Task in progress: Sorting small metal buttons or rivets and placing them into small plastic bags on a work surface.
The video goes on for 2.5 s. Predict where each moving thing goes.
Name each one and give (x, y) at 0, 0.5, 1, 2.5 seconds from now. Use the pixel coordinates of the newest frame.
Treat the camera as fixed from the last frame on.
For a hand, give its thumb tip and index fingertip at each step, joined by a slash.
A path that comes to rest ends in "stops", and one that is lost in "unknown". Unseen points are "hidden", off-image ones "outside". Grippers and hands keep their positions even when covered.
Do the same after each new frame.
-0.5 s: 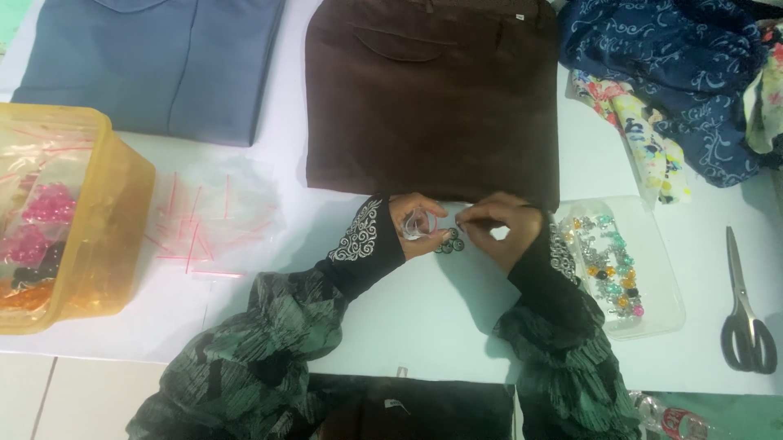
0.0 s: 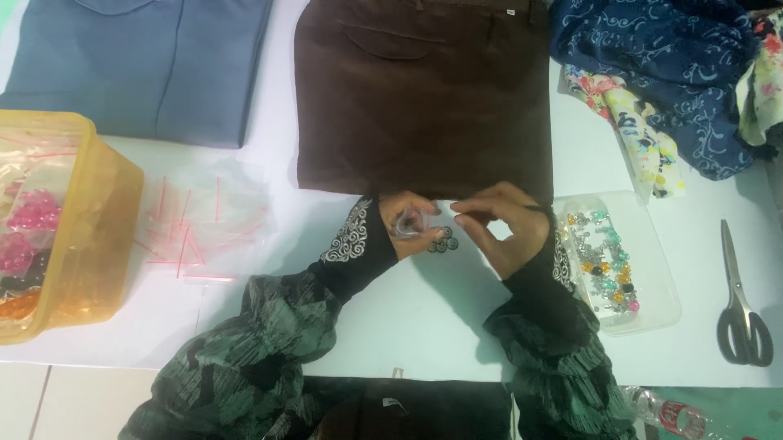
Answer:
right hand: (453, 221)/(453, 211) (449, 234)/(441, 232) (448, 225)/(447, 216) (429, 227)/(424, 220)

